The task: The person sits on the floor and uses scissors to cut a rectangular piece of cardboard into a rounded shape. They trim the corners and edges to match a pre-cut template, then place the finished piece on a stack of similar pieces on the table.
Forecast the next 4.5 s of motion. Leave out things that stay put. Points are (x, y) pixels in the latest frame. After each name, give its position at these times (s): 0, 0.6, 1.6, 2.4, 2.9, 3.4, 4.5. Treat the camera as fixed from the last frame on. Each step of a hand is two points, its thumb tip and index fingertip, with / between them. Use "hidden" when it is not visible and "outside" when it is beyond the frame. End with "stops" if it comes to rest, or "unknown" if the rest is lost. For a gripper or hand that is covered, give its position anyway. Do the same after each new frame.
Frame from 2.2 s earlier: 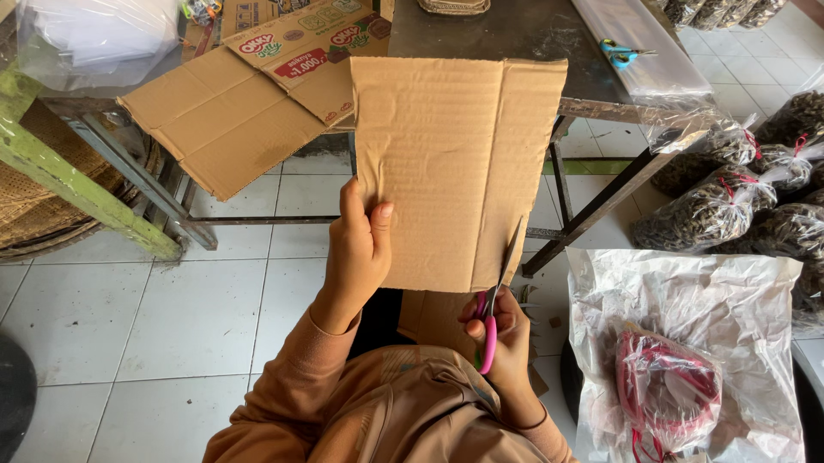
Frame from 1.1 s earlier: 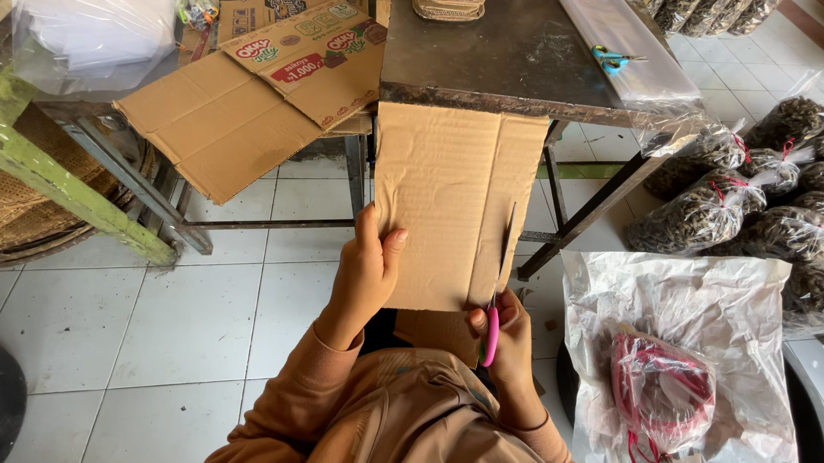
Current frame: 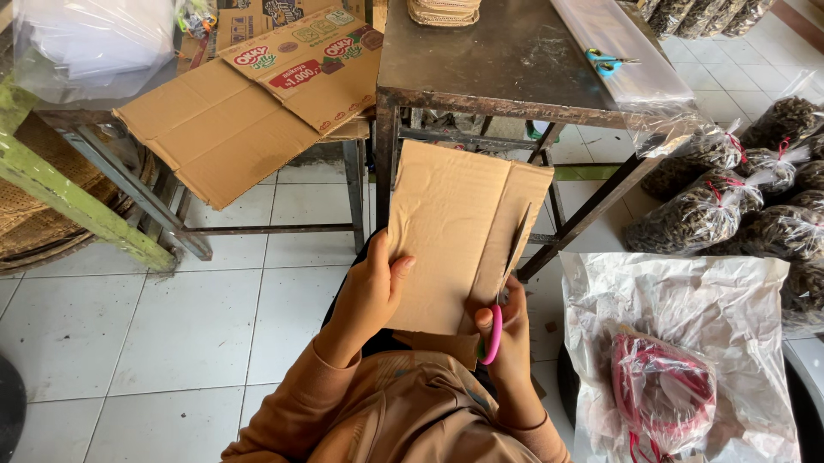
pink-handled scissors: (498, 296) (520, 295) (530, 280) (541, 285) (568, 289) (612, 272) (514, 288)
brown cardboard piece with a wrinkled edge: (461, 240) (469, 264) (452, 269) (441, 230) (476, 213) (475, 222) (427, 218)
left hand: (411, 259)/(396, 236) (420, 278)/(405, 252) (408, 274)/(397, 255) (412, 201)/(417, 179) (454, 171)/(461, 156) (466, 190)/(478, 162) (437, 269)/(437, 261)
right hand: (485, 317)/(492, 279) (510, 308)/(508, 266) (522, 307)/(507, 271) (532, 322)/(533, 269) (563, 327)/(561, 267) (580, 286)/(586, 263) (499, 321)/(500, 272)

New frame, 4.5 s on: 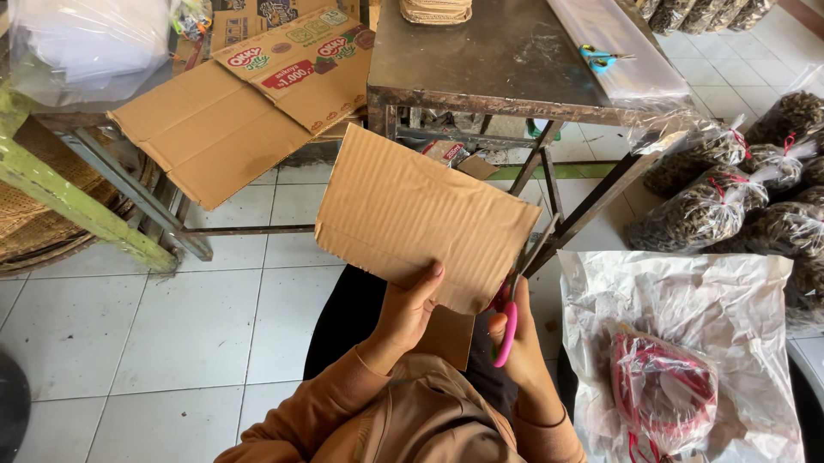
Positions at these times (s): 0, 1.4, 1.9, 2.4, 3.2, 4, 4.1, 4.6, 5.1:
pink-handled scissors: (512, 289) (521, 290) (557, 271) (512, 290) (525, 289) (527, 287) (526, 287) (561, 275) (577, 293)
brown cardboard piece with a wrinkled edge: (425, 219) (445, 204) (455, 212) (460, 230) (455, 258) (436, 251) (430, 248) (450, 267) (490, 237)
left hand: (435, 270)/(435, 262) (428, 261)/(432, 229) (434, 267)/(430, 233) (410, 230)/(400, 225) (407, 247)/(398, 231) (402, 237)/(389, 214) (396, 229)/(386, 206) (422, 236)/(425, 218) (456, 321)/(463, 289)
right hand: (497, 322)/(499, 273) (512, 314)/(500, 292) (516, 286)/(537, 262) (491, 310)/(499, 270) (510, 319)/(507, 273) (518, 319)/(505, 283) (511, 317)/(503, 285) (520, 292)/(535, 269) (547, 284)/(560, 281)

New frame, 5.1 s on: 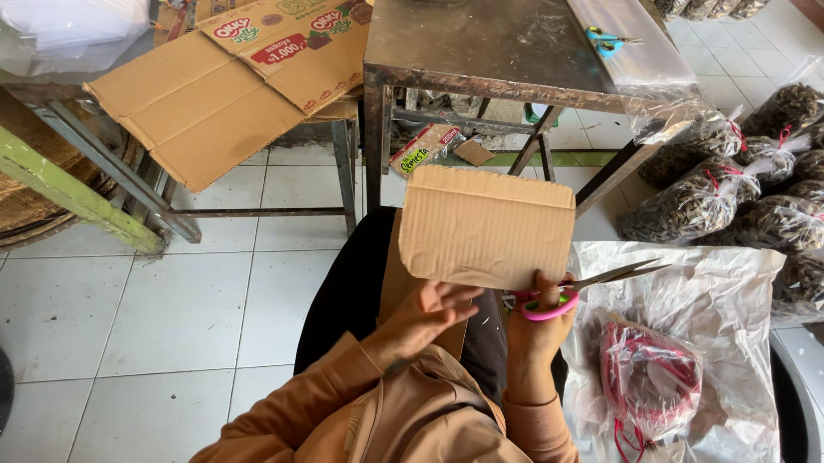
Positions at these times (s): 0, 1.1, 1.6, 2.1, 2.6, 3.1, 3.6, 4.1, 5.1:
pink-handled scissors: (574, 287) (500, 280) (514, 272) (469, 289) (476, 285) (490, 287) (499, 285) (507, 292) (517, 282)
brown cardboard piece with a wrinkled edge: (487, 229) (414, 189) (413, 190) (402, 204) (395, 199) (420, 206) (424, 208) (433, 218) (428, 220)
left hand: (452, 314)/(459, 281) (415, 247)/(405, 268) (436, 253)/(440, 253) (456, 253)/(460, 266) (458, 257)/(462, 264) (466, 273)/(469, 273) (464, 279)/(461, 274) (474, 292)/(474, 285) (452, 301)/(454, 284)
right hand: (544, 277)/(557, 274) (477, 296)/(483, 270) (503, 298)/(492, 261) (454, 319)/(452, 275) (463, 315)/(457, 280) (473, 314)/(471, 278) (485, 306)/(480, 277) (495, 306)/(486, 276) (509, 311)/(500, 270)

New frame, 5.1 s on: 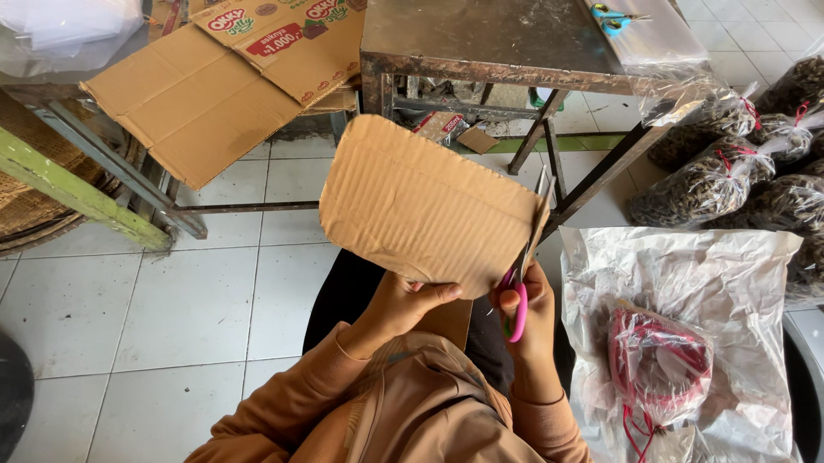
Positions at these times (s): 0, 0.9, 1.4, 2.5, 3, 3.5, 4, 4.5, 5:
pink-handled scissors: (520, 270) (530, 259) (545, 251) (520, 253) (511, 264) (489, 274) (502, 268) (490, 275) (493, 270)
brown cardboard piece with a wrinkled edge: (429, 208) (468, 124) (480, 142) (443, 168) (392, 145) (420, 145) (424, 144) stops
left hand: (455, 291)/(456, 273) (425, 203)/(421, 196) (439, 201)/(434, 185) (465, 254)/(465, 243) (432, 226)/(428, 218) (458, 243)/(457, 238) stops
right hand: (512, 300)/(504, 259) (510, 275)/(515, 255) (537, 257)/(528, 247) (501, 278)/(507, 244) (489, 289)/(496, 242) (467, 306)/(473, 250) (482, 304)/(485, 247) (471, 307)/(472, 255) (474, 296)/(474, 260)

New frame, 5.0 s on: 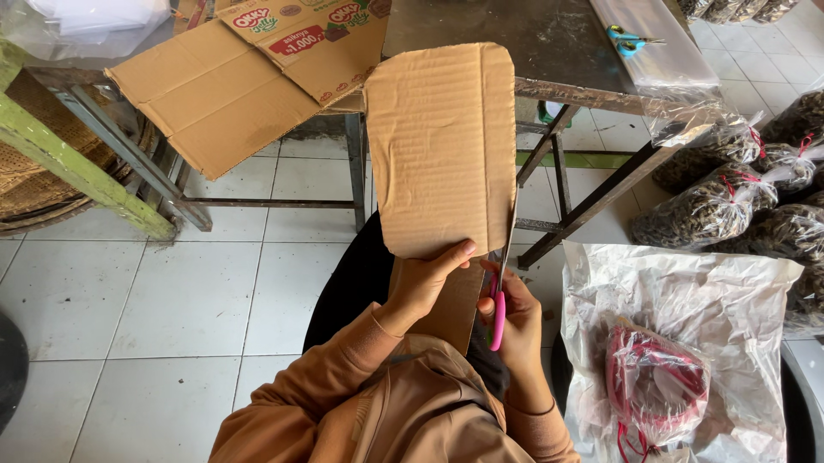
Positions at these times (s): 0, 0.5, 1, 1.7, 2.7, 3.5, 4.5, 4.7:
pink-handled scissors: (501, 277) (508, 276) (515, 284) (545, 289) (576, 283) (570, 273) (565, 261) (551, 260)
brown cardboard piece with a wrinkled edge: (443, 150) (478, 161) (506, 177) (536, 207) (548, 239) (522, 242) (498, 162) (485, 112)
left hand: (471, 247)/(469, 247) (477, 258)/(470, 262) (483, 275)/(480, 270) (489, 298)/(484, 280) (494, 320)/(492, 299) (469, 318)/(472, 292) (422, 217)/(424, 206) (436, 172)/(435, 169)
right hand: (482, 302)/(482, 266) (496, 300)/(491, 270) (502, 297)/(491, 277) (542, 307)/(523, 269) (573, 307)/(557, 252) (563, 299)/(555, 255) (546, 268)/(549, 259) (525, 279)/(572, 256)

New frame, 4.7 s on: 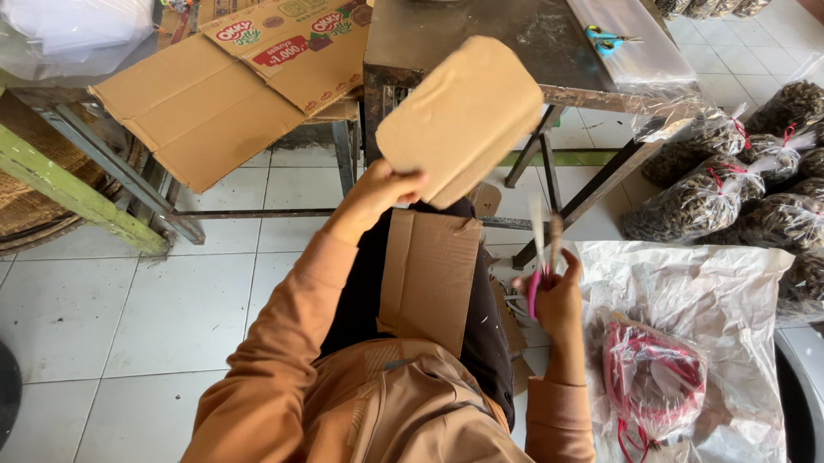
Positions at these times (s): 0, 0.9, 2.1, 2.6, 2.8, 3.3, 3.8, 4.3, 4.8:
pink-handled scissors: (541, 264) (536, 258) (521, 284) (487, 280) (502, 276) (596, 264) (506, 271) (483, 284) (493, 279)
brown cardboard piece with a wrinkled edge: (460, 122) (426, 46) stops
rectangular brown cardboard piece: (431, 280) (432, 278) (433, 243) (379, 164) (389, 164) (484, 258) (400, 136) (413, 169) (378, 204)
left hand: (422, 181)/(421, 177) (404, 267)/(394, 255) (372, 213)/(372, 211) (355, 208)/(344, 195) (390, 222)/(395, 213) (359, 311)/(421, 272) (413, 230)/(419, 206) (451, 287)/(456, 263) (431, 268)/(435, 270)
right hand: (516, 284)/(562, 258) (512, 282)/(554, 250) (493, 304)/(508, 264) (469, 299)/(470, 272) (476, 290)/(481, 270) (564, 277)/(576, 265) (507, 301)/(480, 261) (478, 320)/(454, 283) (495, 319)/(472, 274)

